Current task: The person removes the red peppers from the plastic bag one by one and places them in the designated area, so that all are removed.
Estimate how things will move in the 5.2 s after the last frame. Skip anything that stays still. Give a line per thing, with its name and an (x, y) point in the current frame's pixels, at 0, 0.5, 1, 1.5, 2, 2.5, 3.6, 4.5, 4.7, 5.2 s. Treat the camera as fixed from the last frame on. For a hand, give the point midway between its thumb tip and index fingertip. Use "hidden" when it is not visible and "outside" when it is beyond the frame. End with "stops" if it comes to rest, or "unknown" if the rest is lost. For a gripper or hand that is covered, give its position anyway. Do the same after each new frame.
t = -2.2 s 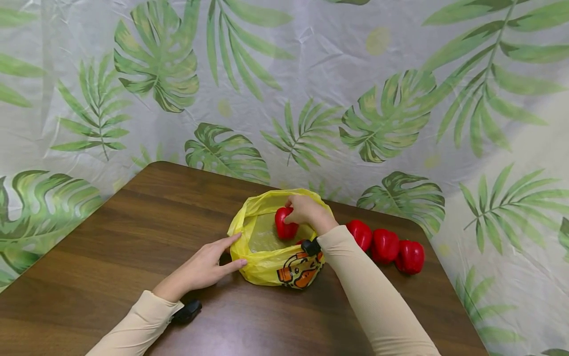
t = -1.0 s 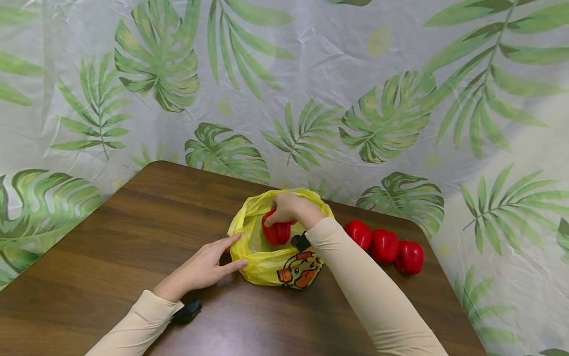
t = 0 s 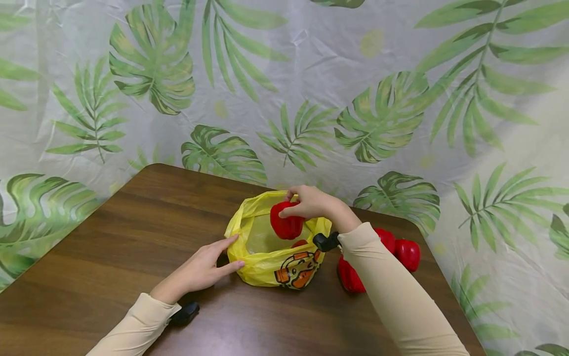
red bell pepper: (286, 221) (297, 222) (309, 222) (319, 223) (331, 225) (350, 232) (381, 251) (399, 265) (399, 269) (396, 281)
right hand: (287, 210) (298, 210) (311, 210) (322, 212) (335, 215) (353, 222) (385, 240) (403, 255) (403, 258) (400, 269)

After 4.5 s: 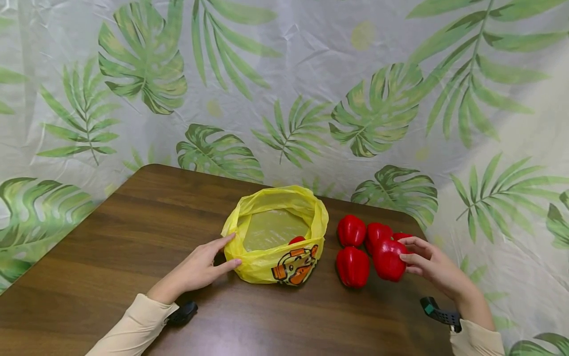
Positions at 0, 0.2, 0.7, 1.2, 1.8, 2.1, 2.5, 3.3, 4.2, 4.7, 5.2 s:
red bell pepper: (390, 260) (391, 264) (388, 276) (385, 280) (386, 280) (382, 279) (378, 283) (378, 283) (378, 283) hidden hidden
right hand: (400, 249) (400, 252) (397, 263) (394, 267) (397, 269) (397, 269) (399, 252) (346, 195) (287, 221) (283, 236) (291, 234)

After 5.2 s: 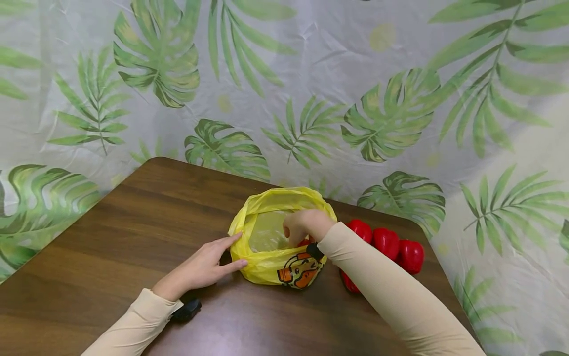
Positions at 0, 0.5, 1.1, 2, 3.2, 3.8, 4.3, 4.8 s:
red bell pepper: (304, 242) (304, 242) (300, 242) (291, 241) (280, 238) (279, 237) (274, 235) (273, 235)
right hand: (299, 236) (297, 232) (294, 250) (284, 243) (283, 220) (283, 231) (278, 228) (275, 229)

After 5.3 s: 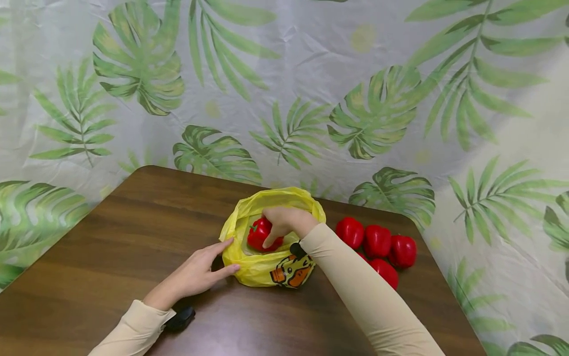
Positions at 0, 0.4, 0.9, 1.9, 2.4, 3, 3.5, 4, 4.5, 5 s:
red bell pepper: (264, 235) (264, 235) (264, 234) (266, 234) (265, 233) (270, 220) (286, 218) (307, 216) (334, 218) (354, 226)
right hand: (268, 234) (268, 235) (268, 234) (269, 233) (267, 230) (274, 211) (292, 207) (315, 206) (340, 210) (362, 217)

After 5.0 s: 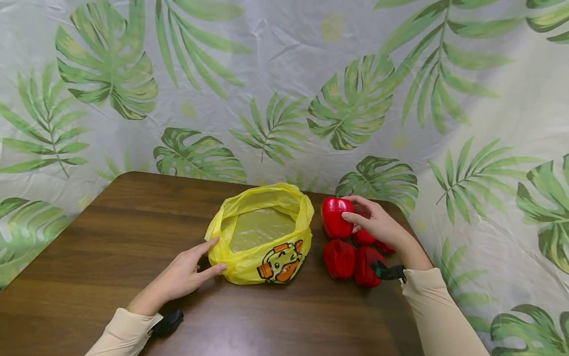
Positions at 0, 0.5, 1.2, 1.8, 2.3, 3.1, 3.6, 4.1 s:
red bell pepper: (338, 218) (357, 225) (387, 235) (397, 247) (409, 255) (407, 268) (402, 270) (396, 266)
right hand: (345, 207) (364, 215) (398, 228) (408, 240) (422, 248) (419, 258) (413, 259) (405, 256)

